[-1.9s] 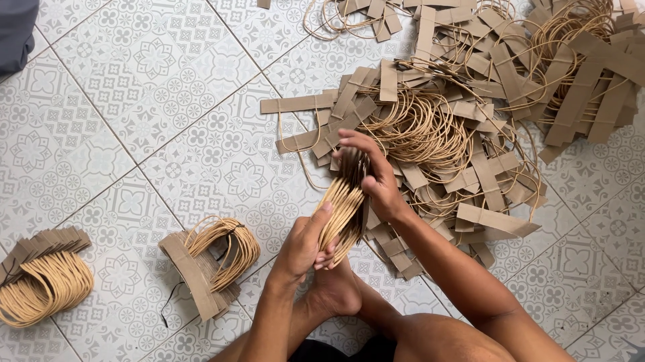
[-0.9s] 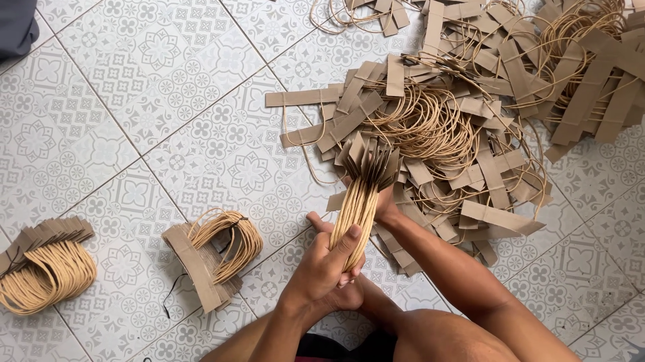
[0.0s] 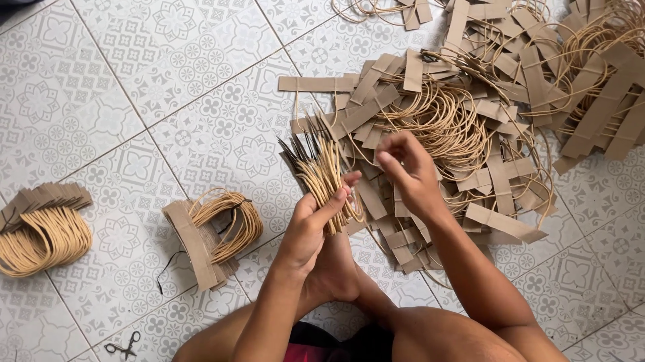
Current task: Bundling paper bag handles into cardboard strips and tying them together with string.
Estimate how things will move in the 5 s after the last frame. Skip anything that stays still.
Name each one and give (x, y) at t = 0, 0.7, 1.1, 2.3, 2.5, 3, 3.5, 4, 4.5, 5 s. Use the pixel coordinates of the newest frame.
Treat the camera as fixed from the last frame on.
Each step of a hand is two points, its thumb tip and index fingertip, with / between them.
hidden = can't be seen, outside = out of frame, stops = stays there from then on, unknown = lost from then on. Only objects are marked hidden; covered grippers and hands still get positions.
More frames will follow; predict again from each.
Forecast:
bundle of paper bag handles with cardboard strips: (322, 176) (324, 185) (326, 180) (313, 199) (329, 198) (343, 207) (348, 205) (354, 207) (356, 219) (307, 215)
left hand: (345, 187)/(351, 191) (314, 179)/(345, 163) (291, 213)/(306, 222) (334, 247)/(327, 215) (358, 241)/(340, 222) (378, 246)/(362, 233) (385, 246)/(366, 220) (379, 251)/(370, 225) (367, 236)/(369, 232) (299, 217)/(304, 212)
right hand: (378, 155)/(378, 148) (324, 232)/(338, 225) (338, 198)/(343, 211) (360, 186)/(369, 120) (314, 260)/(321, 152) (308, 220)/(304, 185) (318, 218)/(311, 198) (381, 202)/(296, 144) (333, 171)/(285, 145) (338, 187)/(344, 192)

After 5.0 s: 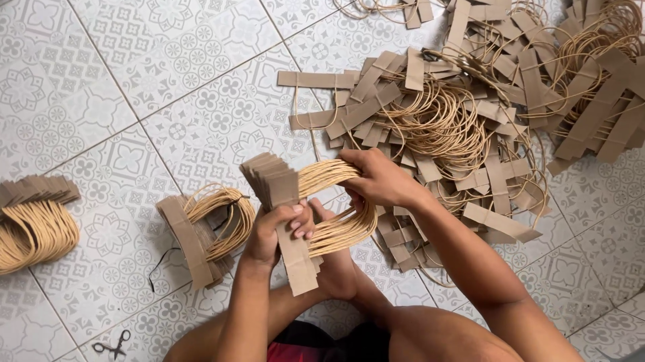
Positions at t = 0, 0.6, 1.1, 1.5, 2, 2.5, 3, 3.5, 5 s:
bundle of paper bag handles with cardboard strips: (307, 206) (211, 231) (211, 222) (213, 218) (200, 221) (204, 222) (197, 222) (200, 225) (202, 228)
left hand: (300, 209)/(304, 203) (219, 233)/(171, 214) (215, 227)/(176, 211) (219, 228)/(173, 210) (210, 232)/(169, 216) (213, 232)/(172, 214) (218, 230)/(172, 212) (222, 226)/(172, 210) (224, 237)/(180, 207)
right hand: (339, 179)/(345, 184) (243, 213)/(239, 204) (236, 200)/(228, 185) (244, 197)/(234, 182) (225, 205)/(217, 195) (235, 205)/(236, 207) (195, 234)/(185, 221) (207, 222)/(195, 214) (200, 240)/(195, 237)

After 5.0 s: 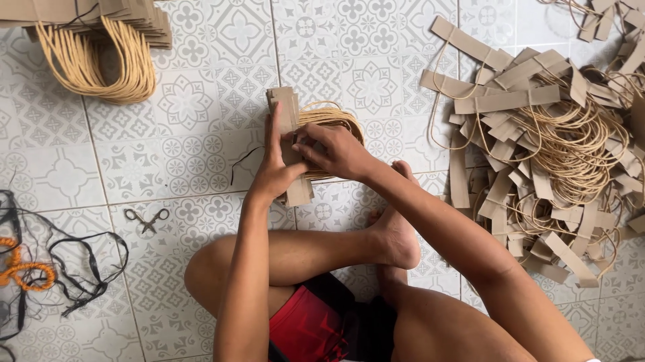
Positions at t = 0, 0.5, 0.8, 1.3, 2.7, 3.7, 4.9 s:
short black string: (254, 150) (256, 146) (256, 145) (260, 148) (295, 144) (296, 144) (292, 149)
left hand: (314, 156)/(283, 97) (321, 188)/(284, 137) (310, 189)/(283, 141) (247, 169)/(228, 150) (297, 147)/(281, 140) (314, 178)/(294, 136) (289, 143)/(282, 151)
right hand: (301, 150)/(297, 143) (299, 152)/(304, 147) (299, 152)/(298, 147) (294, 151)/(292, 146) (295, 154)/(298, 156) (295, 159)/(299, 157) (301, 158)/(306, 161)

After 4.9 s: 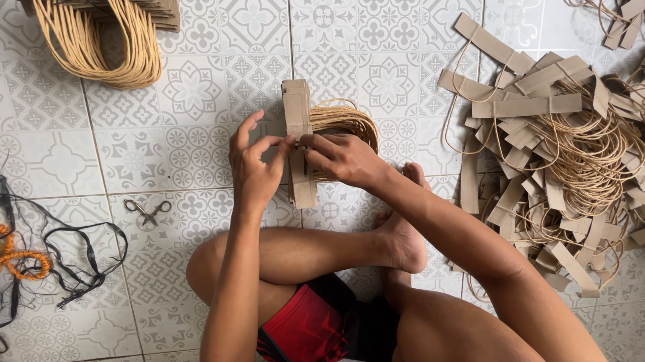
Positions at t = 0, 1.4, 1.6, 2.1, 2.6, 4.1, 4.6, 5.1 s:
short black string: (299, 143) (300, 149) (300, 148) (300, 151) (295, 155) (300, 150) (295, 149) (302, 148)
left hand: (295, 136)/(287, 144) (294, 157)/(290, 145) (289, 154)/(291, 145) (283, 151)/(282, 151) (270, 162)/(275, 161) (291, 152)/(289, 150) (293, 152)/(290, 149) (295, 151)/(292, 145)
right hand: (308, 153)/(313, 156) (316, 154)/(312, 149) (324, 149)/(314, 154) (319, 148)/(321, 153) (323, 150)/(327, 154) (304, 154)/(306, 153) (299, 156)/(300, 156) (310, 138)/(307, 133)

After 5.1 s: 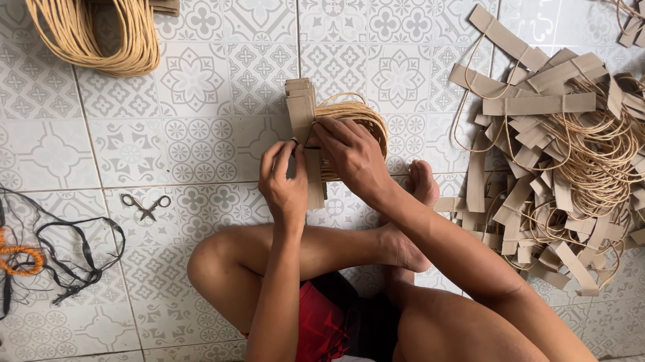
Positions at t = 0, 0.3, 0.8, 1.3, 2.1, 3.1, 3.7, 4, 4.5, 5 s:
left hand: (298, 147)/(295, 141) (302, 146)/(294, 137) (296, 144)/(299, 139) (286, 148)/(283, 141) (301, 149)/(301, 147) (303, 150)/(294, 139) (303, 145)/(284, 143) (301, 144)/(283, 118) (302, 141)/(256, 110) (299, 143)/(293, 129)
right hand: (314, 135)/(311, 129) (317, 142)/(323, 127) (313, 150)/(314, 151) (317, 154)/(316, 151) (313, 151)/(308, 146) (309, 152)/(311, 143) stops

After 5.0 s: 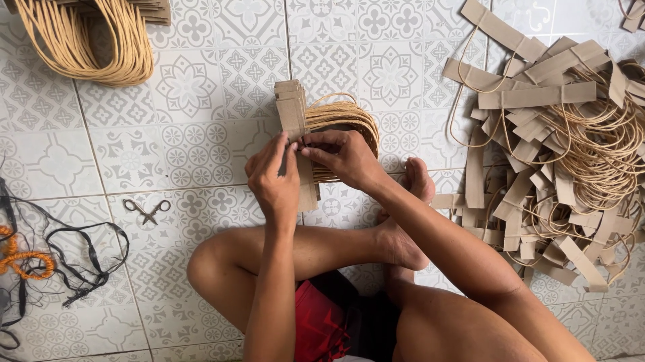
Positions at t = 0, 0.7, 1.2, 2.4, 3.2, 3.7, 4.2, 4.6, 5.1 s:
left hand: (296, 146)/(288, 132) (298, 149)/(285, 134) (305, 149)/(285, 144) (301, 146)/(301, 140) (300, 146)/(302, 140) (302, 143)/(301, 141) (300, 143)/(297, 142) stops
right hand: (306, 156)/(304, 143) (305, 156)/(304, 147) (307, 149)/(305, 146) (308, 142)/(305, 142) (309, 146)/(308, 140) (308, 141)/(306, 138) (313, 148)/(311, 143) (313, 150)/(312, 144) (304, 143)/(314, 151)

